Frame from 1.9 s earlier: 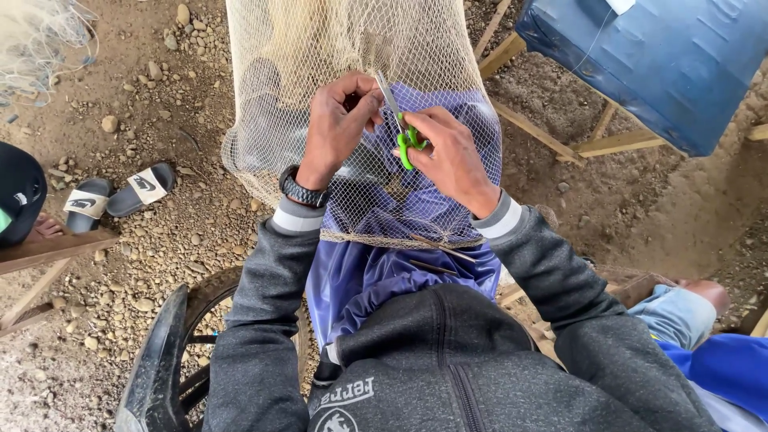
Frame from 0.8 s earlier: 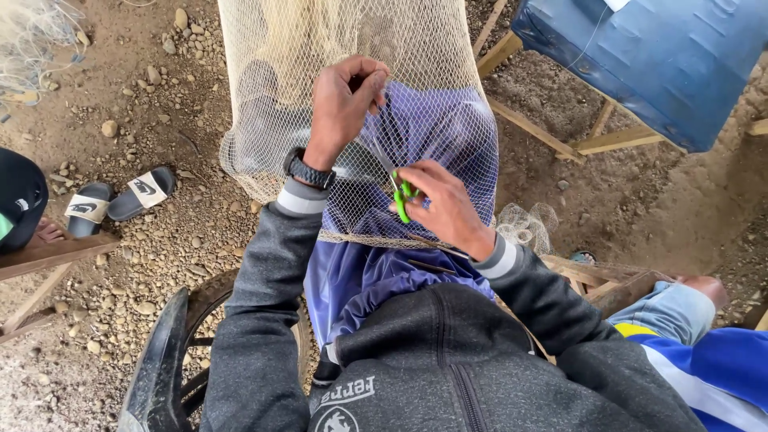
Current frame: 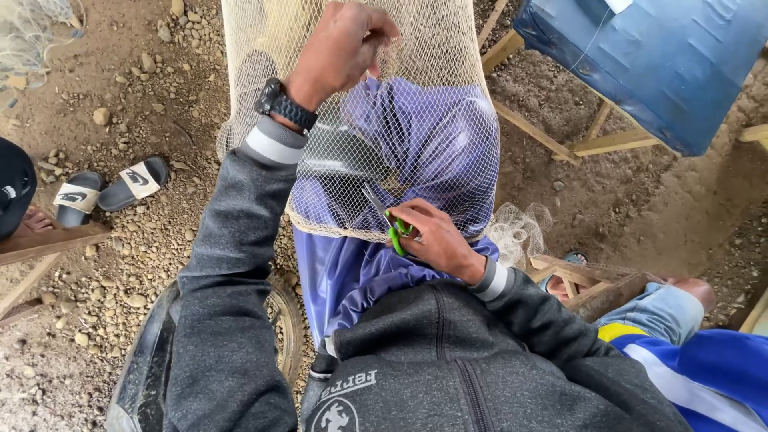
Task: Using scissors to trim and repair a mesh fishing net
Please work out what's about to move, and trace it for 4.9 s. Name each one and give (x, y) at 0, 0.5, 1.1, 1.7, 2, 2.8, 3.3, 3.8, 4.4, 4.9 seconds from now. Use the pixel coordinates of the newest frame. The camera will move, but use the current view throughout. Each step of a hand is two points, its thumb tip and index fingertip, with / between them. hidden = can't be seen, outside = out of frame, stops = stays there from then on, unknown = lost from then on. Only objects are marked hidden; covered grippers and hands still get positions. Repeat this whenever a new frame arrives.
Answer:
green-handled scissors: (389, 218) (389, 219) (417, 153) (404, 136) (402, 131) (400, 126) (399, 126) (396, 173) (397, 216) (388, 229)
left hand: (384, 39)/(395, 37) (409, 82)/(415, 53) (395, 76)/(398, 79) (381, 89)/(385, 99) (378, 92)/(384, 100) (379, 93)/(383, 102) (379, 92)/(385, 102) (383, 74)/(387, 85) (398, 57)/(403, 57) (387, 29)/(395, 30)
right hand: (387, 240)/(388, 212) (387, 244)/(390, 212) (409, 182)/(417, 150) (399, 167)/(405, 135) (400, 162)/(403, 129) (397, 153)/(400, 122) (399, 154)/(400, 122) (390, 197)/(395, 166) (400, 234)/(396, 206) (394, 248)/(386, 218)

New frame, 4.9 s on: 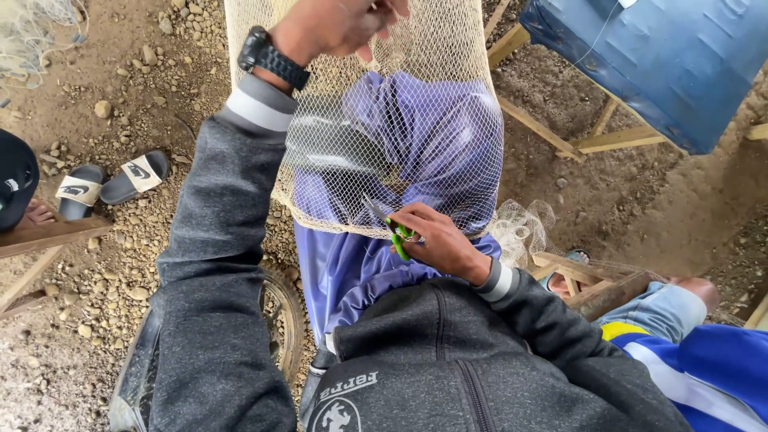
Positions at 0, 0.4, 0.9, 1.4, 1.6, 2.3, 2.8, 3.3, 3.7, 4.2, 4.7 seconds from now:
green-handled scissors: (390, 224) (388, 226) (388, 232) (389, 225) (405, 199) (421, 137) (416, 136) (410, 132) (405, 127) stops
left hand: (390, 20)/(399, 21) outside/(365, 8) (404, 76)/(416, 42) (405, 89)/(409, 74) (404, 76)/(406, 75) (401, 82)/(407, 81) (399, 88)/(402, 91) (390, 93)/(392, 98) (386, 93)/(386, 104) stops
right hand: (395, 244)/(388, 214) (394, 245)/(385, 217) (391, 255)/(385, 221) (393, 249)/(387, 219) (402, 224)/(403, 193) (411, 168)/(420, 135) (409, 168)/(415, 135) (406, 164)/(410, 132) (401, 159)/(405, 128) stops

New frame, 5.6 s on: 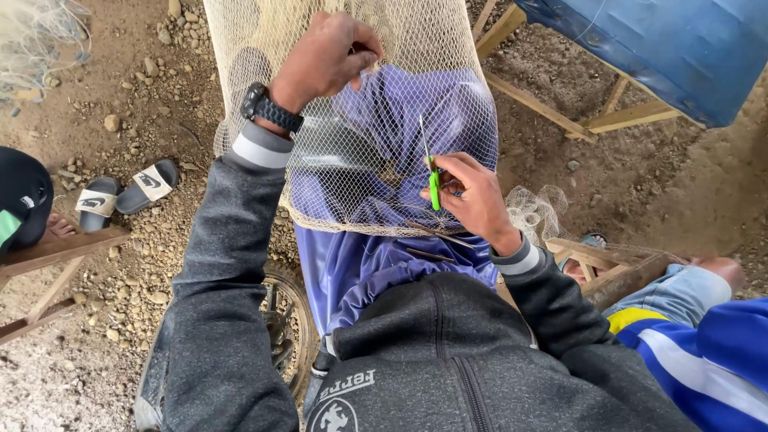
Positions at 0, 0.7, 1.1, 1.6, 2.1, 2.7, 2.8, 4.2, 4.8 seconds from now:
green-handled scissors: (431, 164) (407, 185) (402, 194) (400, 200) (409, 179) (407, 138) (407, 138) (394, 127) (412, 167)
left hand: (378, 57)/(380, 60) (382, 43)/(383, 40) (359, 16)/(374, 17) (387, 94)/(400, 76) (389, 88)/(394, 79) (383, 90)/(382, 95) (384, 90)/(380, 97) (374, 102)/(374, 109) (385, 56)/(386, 53)
right hand: (421, 194)/(427, 160) (403, 213)/(407, 182) (397, 220)/(401, 187) (397, 225)/(397, 192) (404, 206)/(409, 175) (401, 168)/(407, 136) (402, 168)/(405, 136) (392, 158)/(394, 124) (405, 196)/(409, 161)

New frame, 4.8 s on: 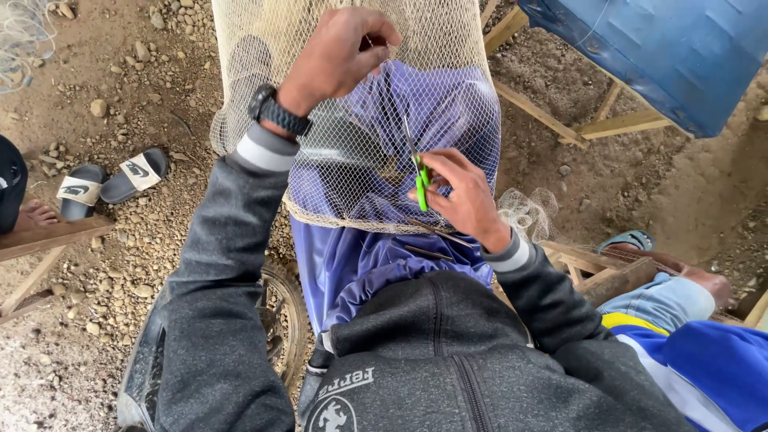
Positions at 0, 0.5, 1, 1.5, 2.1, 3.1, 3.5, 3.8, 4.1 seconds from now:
green-handled scissors: (418, 164) (423, 198) (415, 204) (410, 210) (403, 220) (422, 213) (444, 170) (421, 83) (402, 59)
beige mesh fishing net: (358, 113) (356, 111) (358, 113) (357, 113) (352, 115) (354, 109) (354, 114) (349, 107) (341, 92)
left hand: (396, 50)/(397, 48) (396, 44)/(403, 39) (388, 18)/(395, 14) (364, 43)/(369, 35) (224, 191)/(232, 184) (337, 0)/outside (335, 29)/(342, 16) (330, 34)/(333, 25) (322, 41)/(332, 36)
right hand: (409, 194)/(415, 158) (418, 221)/(421, 191) (412, 228)/(412, 200) (406, 234)/(406, 202) (403, 239)/(401, 211) (416, 237)/(417, 204) (431, 198)/(433, 157) (437, 108)/(420, 69) (423, 86)/(397, 43)

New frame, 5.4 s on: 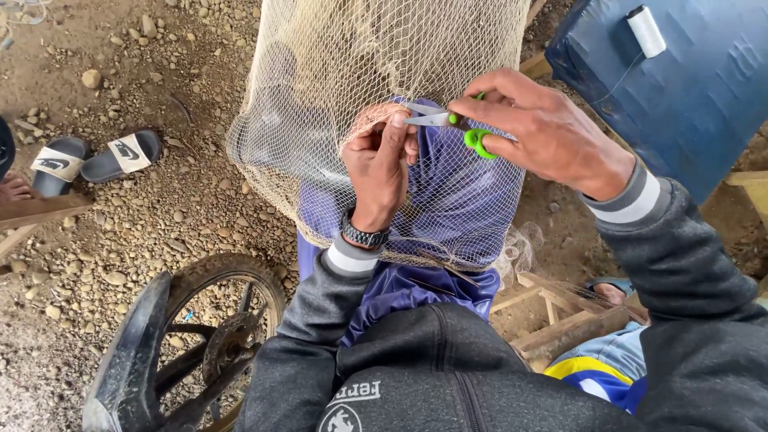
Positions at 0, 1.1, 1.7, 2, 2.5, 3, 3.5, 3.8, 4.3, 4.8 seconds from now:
green-handled scissors: (456, 120) (448, 124) (447, 126) (452, 129) (495, 165) (519, 165) (516, 116) (501, 156) (486, 174) (481, 177)
left hand: (398, 128)/(414, 132) (397, 138)/(412, 140) (396, 141)/(409, 144) (395, 130)/(408, 131) (431, 81)/(440, 81) (461, 106)/(475, 97) (424, 91)/(419, 52) (414, 72)/(423, 56) (397, 65)/(408, 50) (394, 77)/(401, 82)
right hand: (485, 140)/(454, 105) (479, 133)/(447, 109) (476, 138)/(450, 114) (480, 143)/(454, 116) (489, 184)/(489, 148) (497, 191)/(511, 150) (490, 162)/(496, 115) (477, 189)/(482, 156) (464, 206)/(469, 171) (461, 210)/(463, 173)

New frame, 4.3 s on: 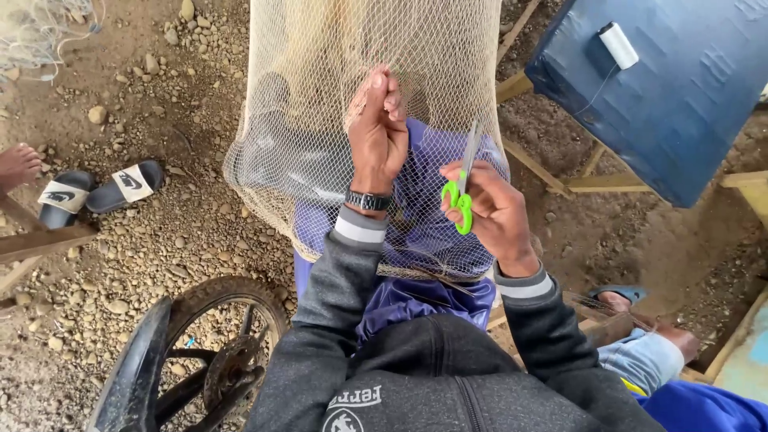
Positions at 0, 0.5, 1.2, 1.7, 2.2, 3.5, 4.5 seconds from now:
green-handled scissors: (463, 180) (459, 183) (451, 190) (445, 191) (436, 192) (424, 165) (424, 176)
left hand: (376, 84)/(386, 71) (373, 95)/(380, 100) (391, 106)/(398, 119) (391, 104)/(397, 117) (385, 101)/(392, 112) (397, 116)/(404, 132) (375, 103)/(383, 107)
right hand: (445, 211)/(447, 178) (442, 215)/(442, 181) (437, 221)/(436, 187) (431, 218)/(429, 186) (426, 222)/(423, 189) (439, 187)/(404, 172) (415, 206)/(410, 180)

